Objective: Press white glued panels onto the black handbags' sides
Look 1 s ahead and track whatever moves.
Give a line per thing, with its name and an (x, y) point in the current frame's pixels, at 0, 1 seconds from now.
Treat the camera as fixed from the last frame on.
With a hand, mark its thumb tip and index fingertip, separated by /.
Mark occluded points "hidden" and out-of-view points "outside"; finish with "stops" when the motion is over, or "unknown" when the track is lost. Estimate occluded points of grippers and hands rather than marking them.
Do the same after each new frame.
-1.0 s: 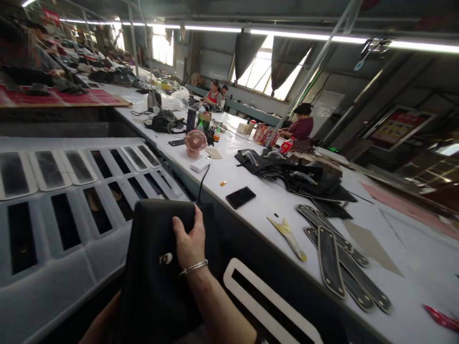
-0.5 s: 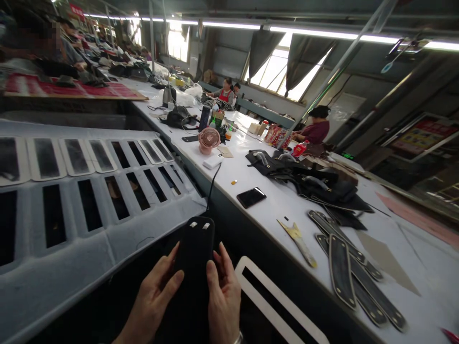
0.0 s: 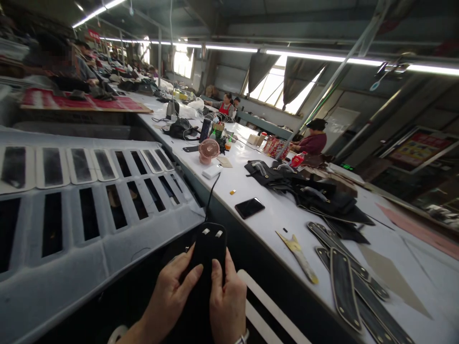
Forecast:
black handbag with metal clasp: (203, 285) (210, 299)
left hand: (199, 265)/(202, 243) (208, 276)/(211, 253)
right hand: (220, 260)/(222, 244) (239, 272)/(230, 269)

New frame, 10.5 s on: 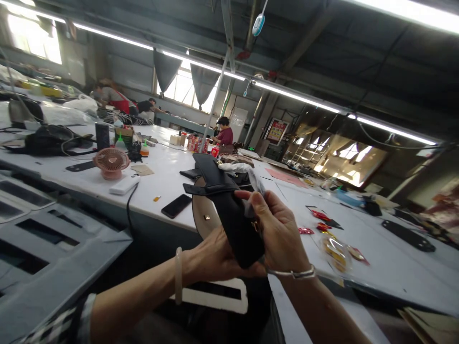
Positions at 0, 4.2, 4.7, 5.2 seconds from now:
black handbag with beige lining: (226, 212) (201, 296) (203, 289) (203, 291)
right hand: (251, 190)/(239, 193) (247, 282)/(228, 283) (248, 278)/(236, 277) (250, 281)/(232, 280)

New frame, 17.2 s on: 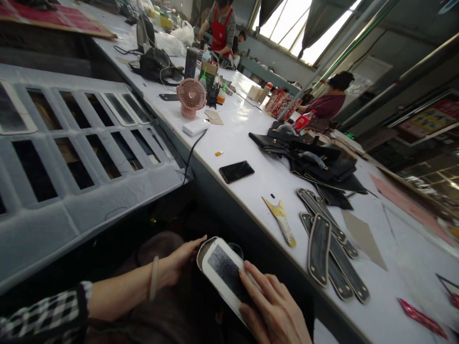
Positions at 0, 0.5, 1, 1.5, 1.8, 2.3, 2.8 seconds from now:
black handbag with beige lining: (222, 291) (223, 288) (222, 286) (221, 284) (221, 283) (218, 280) (221, 292)
white-edged glued panel with dark center: (233, 282) (233, 282) (243, 283) (243, 282) (240, 279) (237, 278) (243, 285)
right hand: (246, 303)/(240, 273) (248, 298)/(238, 270) (234, 276)/(229, 256) (235, 275)/(225, 251) (230, 277)/(214, 254) (221, 271)/(211, 250) (222, 273)/(213, 254)

